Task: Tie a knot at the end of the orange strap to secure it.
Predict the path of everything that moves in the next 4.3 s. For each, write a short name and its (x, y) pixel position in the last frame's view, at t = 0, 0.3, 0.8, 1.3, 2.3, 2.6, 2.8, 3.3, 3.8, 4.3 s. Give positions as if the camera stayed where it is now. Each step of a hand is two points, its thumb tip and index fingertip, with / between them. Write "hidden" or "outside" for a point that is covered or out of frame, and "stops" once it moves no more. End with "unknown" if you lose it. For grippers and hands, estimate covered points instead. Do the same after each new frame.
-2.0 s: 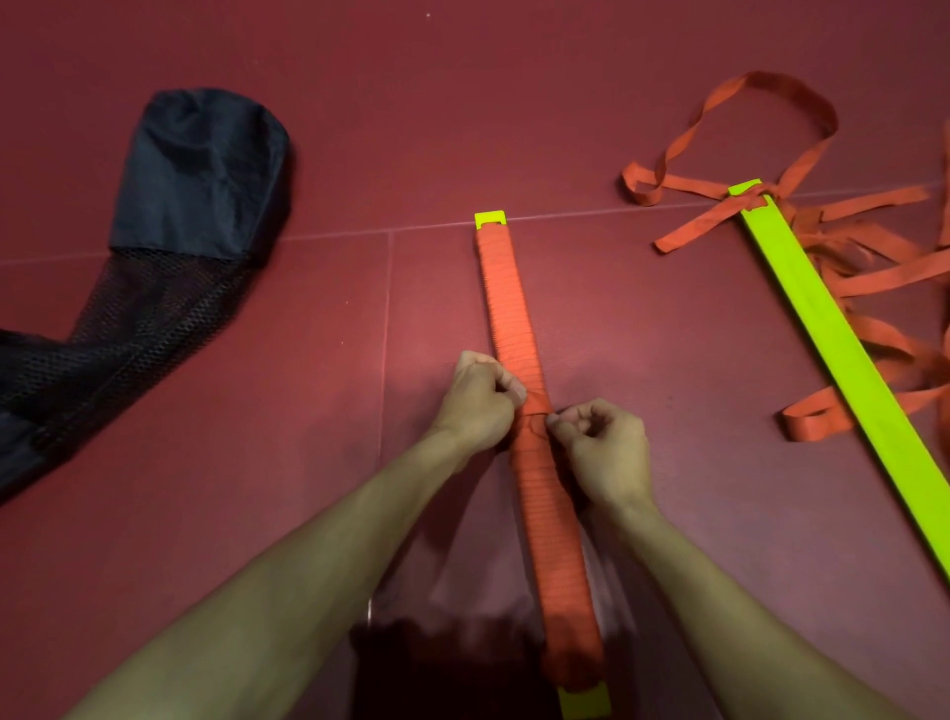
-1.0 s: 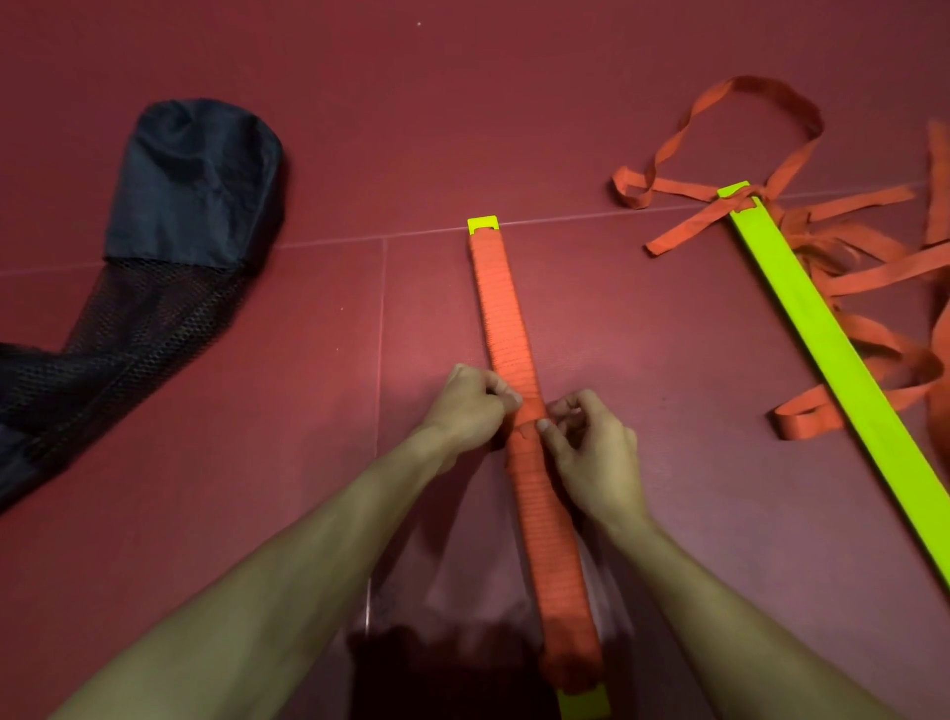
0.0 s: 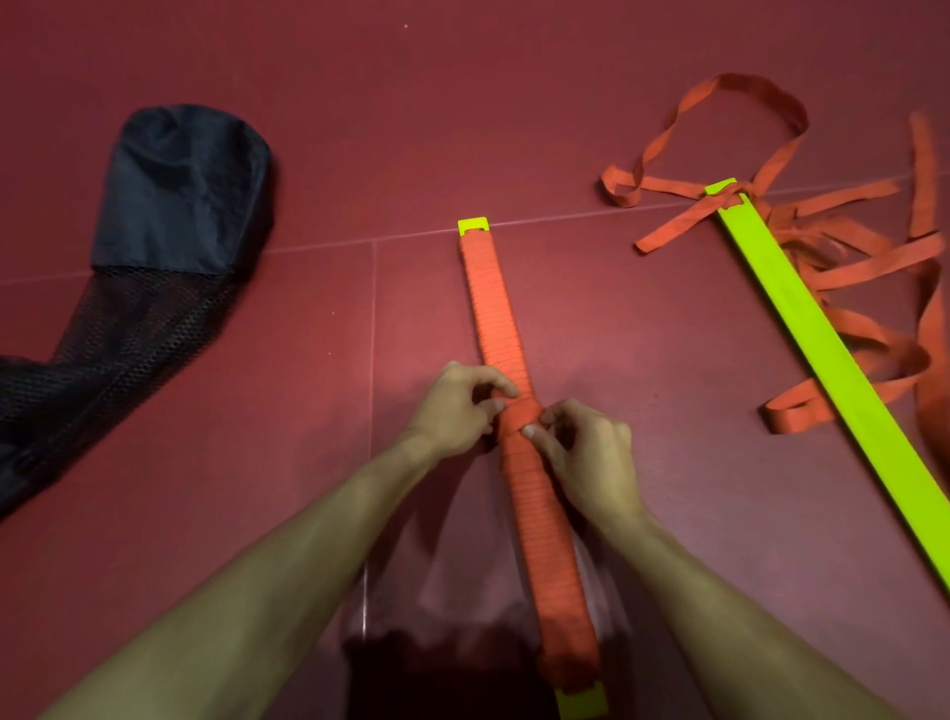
left hand: (492, 401)/(515, 400) (505, 409)/(517, 394) (507, 398)/(512, 401) (498, 382)/(507, 387) (514, 399)/(498, 401) (494, 404)/(480, 404) (515, 401)/(494, 402) (491, 401)/(476, 405) (509, 402)/(485, 398) (492, 404)/(474, 407)
right hand: (526, 426)/(542, 424) (526, 427)/(545, 408) (520, 429)/(531, 406) (519, 424)/(529, 401) (490, 454)/(522, 391) (491, 449)/(525, 390) (489, 449)/(519, 378) stops

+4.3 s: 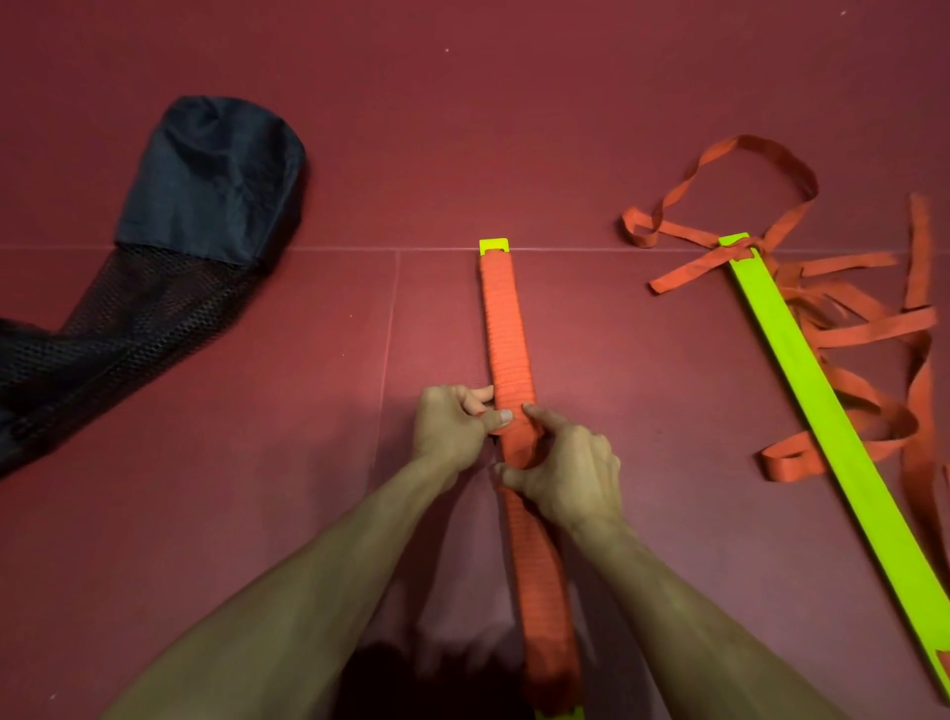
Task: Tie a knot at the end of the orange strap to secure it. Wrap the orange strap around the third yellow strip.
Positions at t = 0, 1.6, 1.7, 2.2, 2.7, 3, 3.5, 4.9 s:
orange strap-wrapped bundle of yellow strips: (521, 453) (362, 442) stops
stack of flat yellow strips: (819, 407) (850, 401) (861, 407) (815, 395) hidden hidden hidden hidden
long orange strap: (843, 333) (843, 333) (843, 333) (898, 340) outside outside outside outside
left hand: (499, 422)/(483, 423) (712, 459)/(749, 431) (739, 467)/(774, 442) unknown
right hand: (498, 461)/(528, 397) (832, 526)/(872, 504) (847, 537)/(878, 518) (832, 534)/(835, 488) unknown

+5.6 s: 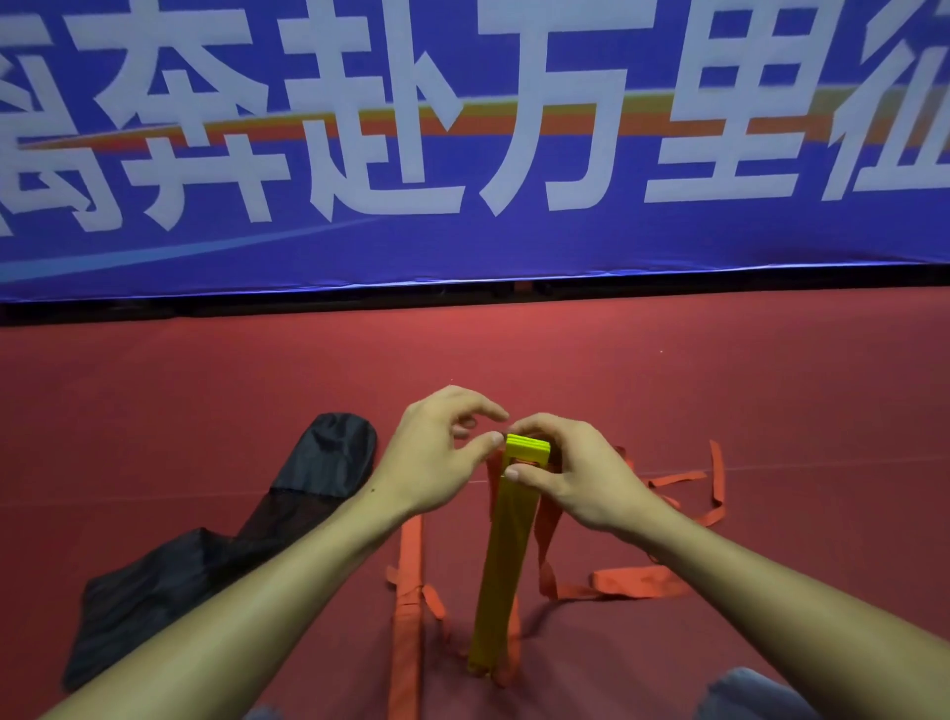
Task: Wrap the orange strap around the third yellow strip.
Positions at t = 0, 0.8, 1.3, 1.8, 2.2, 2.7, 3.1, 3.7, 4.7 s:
stack of flat yellow strips: (503, 561) (492, 570) (485, 572) (487, 567) (496, 577) (490, 568) (487, 569) (487, 565) (497, 562)
long orange strap: (548, 564) (542, 557) (547, 556) (539, 546) (545, 549) (548, 550) (548, 545) (566, 543) (597, 536)
left hand: (499, 434)/(512, 422) (500, 466)/(518, 418) (512, 467)/(516, 414) (516, 433)/(521, 404) (492, 449)/(519, 421) (484, 437)/(497, 418) (483, 437)/(494, 418) (480, 436)/(490, 415) (504, 441)/(525, 441)
right hand: (501, 471)/(502, 439) (498, 477)/(501, 449) (492, 468)/(504, 457) (502, 444)/(492, 441) (501, 462)/(486, 449) (489, 491)/(516, 493) (506, 469)/(514, 475) (529, 476)/(539, 478) (548, 452)/(540, 446)

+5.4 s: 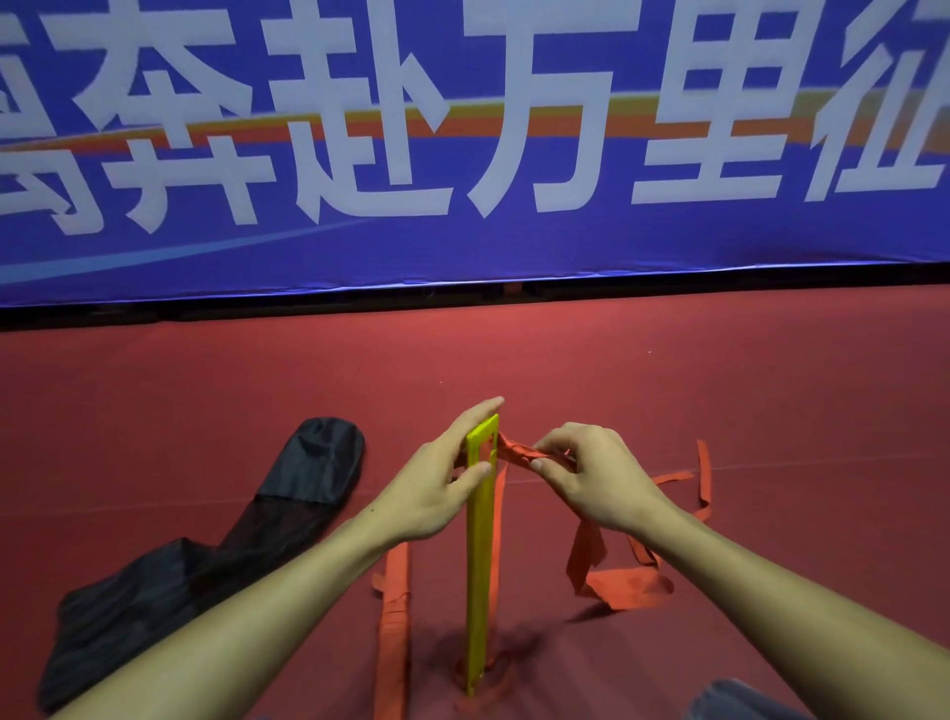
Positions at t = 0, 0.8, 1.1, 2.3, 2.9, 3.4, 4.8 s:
stack of flat yellow strips: (479, 561) (485, 559) (482, 558) (503, 561) (507, 560) (505, 561) (515, 538)
long orange strap: (585, 546) (587, 546) (585, 547) (581, 534) (594, 533) (604, 534) (591, 530)
left hand: (494, 462)/(506, 397) (507, 496)/(531, 399) (513, 477)/(514, 398) (510, 499)/(535, 407) (504, 490)/(518, 406) (499, 493)/(517, 402) (513, 459)/(530, 365)
right hand: (532, 456)/(527, 452) (536, 453)/(531, 451) (523, 450)/(521, 451) (531, 440)/(527, 446) (522, 450)/(532, 446) (537, 445)/(539, 459) (531, 418)/(527, 420)

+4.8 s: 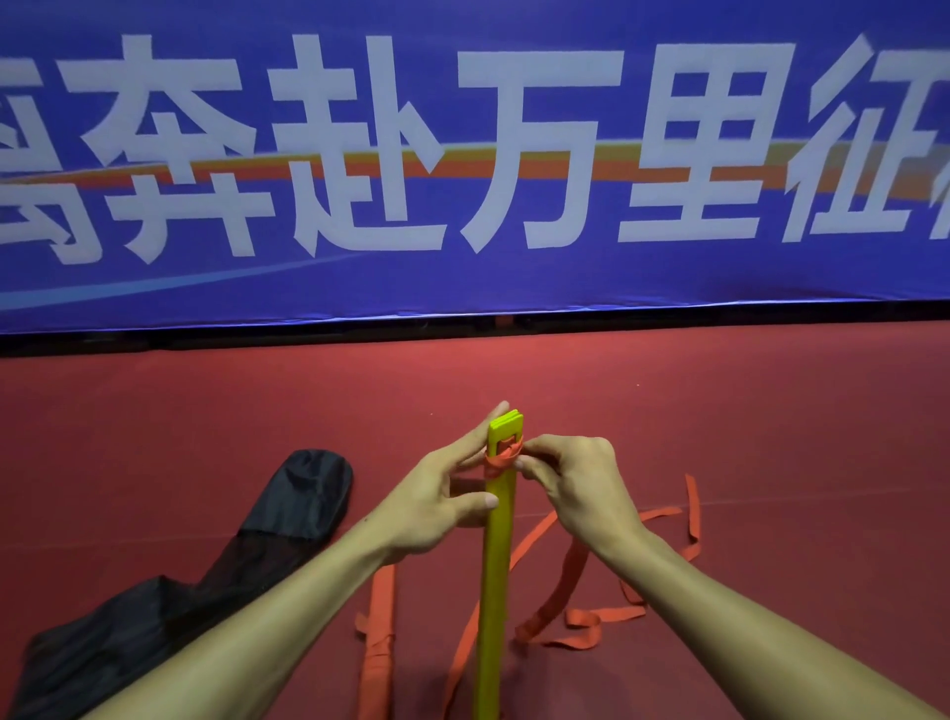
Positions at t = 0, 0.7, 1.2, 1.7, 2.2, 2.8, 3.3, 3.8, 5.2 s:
stack of flat yellow strips: (496, 576) (489, 571) (473, 561) (488, 557) (502, 555) (489, 558) stops
long orange strap: (572, 567) (544, 575) (551, 566) (544, 573) (528, 552) (533, 557) (533, 562) (520, 565) (562, 570)
left hand: (496, 495)/(512, 403) (493, 496)/(502, 401) (487, 463)/(483, 377) (496, 469)/(493, 388) (504, 494)/(502, 383) (503, 491)/(497, 392) (495, 491)/(489, 391) (501, 470)/(494, 377) (485, 449)/(469, 355)
right hand: (514, 454)/(510, 456) (504, 451)/(519, 464) (494, 444)/(506, 457) (509, 429)/(515, 438) (510, 429)/(528, 442) (516, 437)/(522, 452) (520, 440)/(523, 445) (509, 440)/(503, 449) (499, 423)/(534, 444)

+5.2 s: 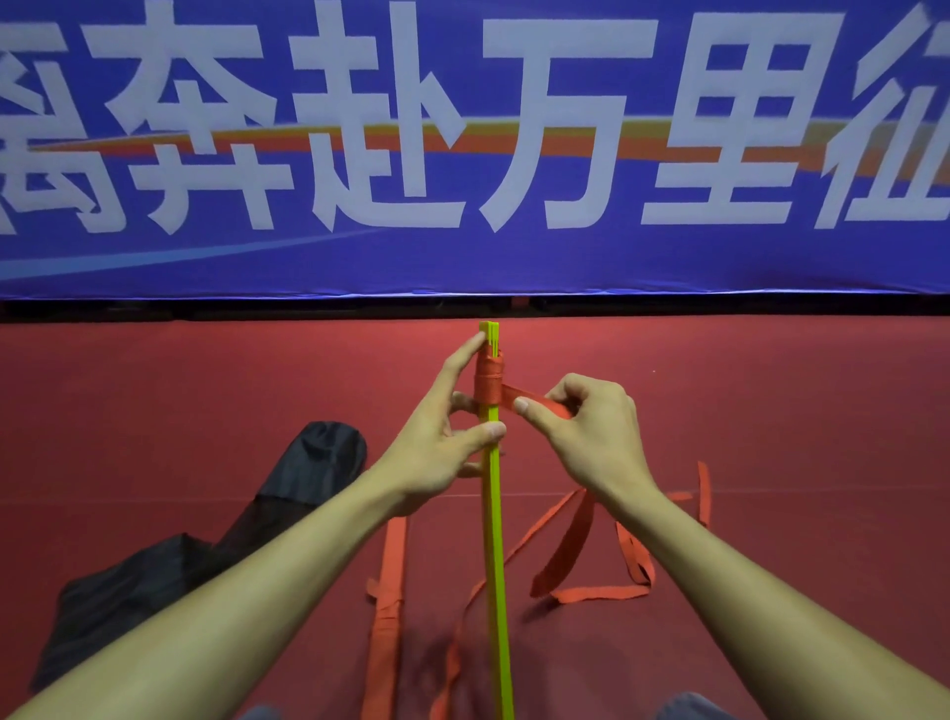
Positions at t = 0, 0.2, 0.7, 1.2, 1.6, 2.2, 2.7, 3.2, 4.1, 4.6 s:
stack of flat yellow strips: (494, 527) (489, 527) (474, 527) (467, 523) (470, 523) (480, 530) (473, 525) (490, 525) (486, 518) (496, 520)
long orange strap: (573, 542) (570, 547) (552, 536) (555, 532) (548, 534) (558, 531) (580, 547) (577, 534) (590, 544) (604, 547)
left hand: (500, 422)/(488, 327) (511, 413)/(492, 323) (488, 456)/(491, 348) (483, 445)/(463, 333) (512, 435)/(463, 324) (486, 468)/(493, 358) (504, 437)/(480, 333) (487, 474)/(498, 358) (523, 440)/(460, 336) (503, 468)/(499, 354)
right hand: (516, 397)/(550, 419) (494, 394)/(534, 419) (499, 401)/(526, 417) (503, 398)/(527, 414) (482, 401)/(529, 423) (499, 405)/(535, 423) (482, 412)/(535, 433) (503, 406)/(553, 425) (500, 403)/(563, 425) (512, 405)/(568, 431)

